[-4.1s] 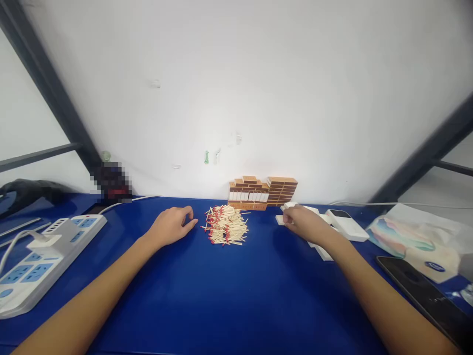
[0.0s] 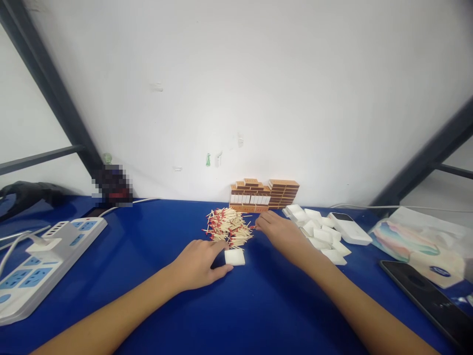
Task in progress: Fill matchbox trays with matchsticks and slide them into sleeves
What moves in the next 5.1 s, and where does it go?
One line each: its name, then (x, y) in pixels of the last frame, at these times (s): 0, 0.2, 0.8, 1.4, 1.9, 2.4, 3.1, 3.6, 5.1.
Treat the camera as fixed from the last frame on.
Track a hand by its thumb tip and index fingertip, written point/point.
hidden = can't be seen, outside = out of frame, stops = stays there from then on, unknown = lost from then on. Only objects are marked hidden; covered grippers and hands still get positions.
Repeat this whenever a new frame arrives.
small bunch of red-tipped matchsticks: (252, 228) (249, 230) (234, 256) stops
right hand: (258, 227)/(260, 230) (256, 230)/(255, 233) (242, 255)/(242, 258) (243, 257)/(240, 262) (243, 256)/(243, 262) (243, 257)/(241, 260) (243, 258)/(244, 266) (240, 262)/(233, 255) (239, 263)/(235, 263)

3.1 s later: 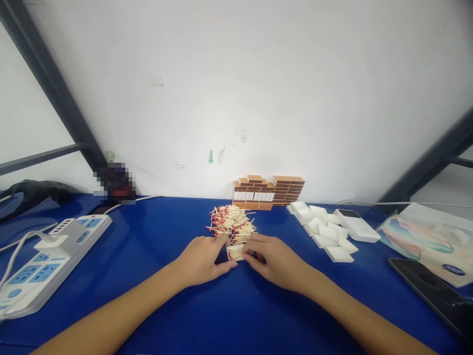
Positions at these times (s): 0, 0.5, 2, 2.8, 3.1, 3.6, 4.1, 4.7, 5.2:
small bunch of red-tipped matchsticks: hidden hidden hidden hidden hidden hidden (245, 235) (246, 231) (236, 248)
left hand: (235, 263)/(227, 248) (235, 263)/(228, 248) (235, 263)/(229, 251) (237, 271)/(231, 257) (237, 273)/(231, 257) (238, 272)/(232, 255) (235, 264)/(229, 249) stops
right hand: (247, 255)/(248, 263) (244, 259)/(237, 252) (243, 260)/(239, 260) (248, 242)/(250, 245) (245, 242)/(242, 236) (250, 236)/(250, 236) (252, 234)/(254, 238) (254, 231)/(256, 236) (242, 249)/(244, 254)

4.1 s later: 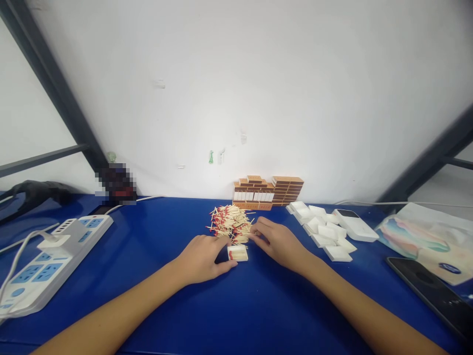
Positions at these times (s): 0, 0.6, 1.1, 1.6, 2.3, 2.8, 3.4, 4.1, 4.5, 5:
small bunch of red-tipped matchsticks: (245, 235) (246, 231) (236, 247) (235, 245) (238, 244) (237, 254) (236, 255) hidden hidden hidden
left hand: (235, 263)/(230, 248) (234, 261)/(229, 246) (235, 262)/(229, 246) (238, 249)/(233, 249) (223, 245)/(223, 247) (216, 237)/(217, 237) (222, 239)/(222, 241) (222, 239)/(223, 240) (225, 245)/(224, 248) (239, 259)/(234, 244)
right hand: (252, 234)/(254, 238) (254, 231)/(256, 236) (242, 248)/(244, 253) (241, 246)/(245, 253) (246, 245)/(248, 250) (244, 252)/(244, 255) (236, 257)/(242, 257) (245, 254)/(245, 257) (238, 249)/(242, 250) (249, 243)/(252, 249)

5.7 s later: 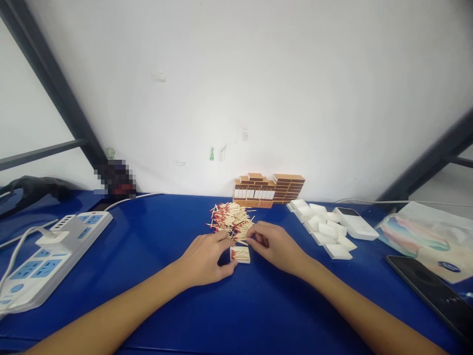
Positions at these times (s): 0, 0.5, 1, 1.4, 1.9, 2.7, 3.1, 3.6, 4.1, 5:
small bunch of red-tipped matchsticks: hidden hidden hidden (247, 242) (247, 243) (246, 243) (247, 244) (248, 244) (249, 244) (239, 255)
right hand: (249, 239)/(250, 243) (252, 245)/(248, 242) (248, 243)/(247, 243) (252, 243)/(256, 244) (254, 242)/(257, 244) (254, 243)/(258, 246) (255, 242)/(259, 246) (255, 243)/(259, 247) (256, 243)/(260, 248) (247, 253)/(248, 259)

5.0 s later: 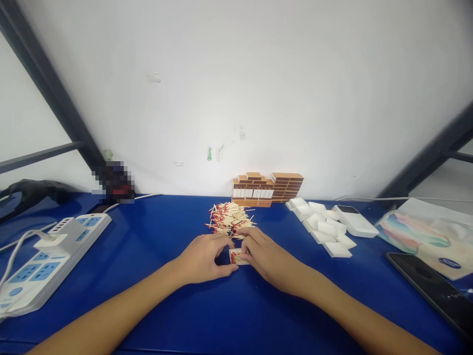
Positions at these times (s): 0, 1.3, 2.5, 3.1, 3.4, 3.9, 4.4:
right hand: (245, 253)/(246, 259) (245, 256)/(246, 261) (247, 248)/(250, 253) (252, 243)/(254, 247) (251, 241)/(250, 244) (251, 238)/(253, 243) (244, 241)/(245, 241)

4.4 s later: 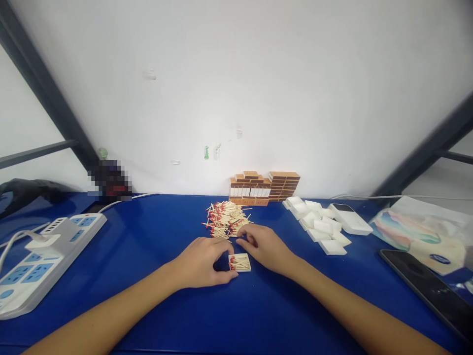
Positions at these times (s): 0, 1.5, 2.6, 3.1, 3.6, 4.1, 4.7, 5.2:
white matchbox tray: (239, 263) (236, 257) (234, 258) (238, 258) (240, 260) (240, 260) (235, 252) (234, 250)
small bunch of red-tipped matchsticks: hidden hidden hidden hidden (243, 231) (245, 228) (247, 223) (236, 242)
left hand: (235, 275)/(232, 259) (233, 267)/(231, 252) (233, 269)/(231, 256) (234, 268)/(231, 254) (234, 271)/(233, 256) (234, 271)/(232, 257) (231, 262)/(228, 248) (231, 259)/(228, 245)
right hand: (242, 239)/(242, 240) (240, 254)/(244, 256) (235, 262)/(236, 264) (240, 251)/(240, 254) (244, 234)/(250, 233) (252, 227)/(255, 233) (252, 221)/(255, 227) (242, 243)/(251, 253)

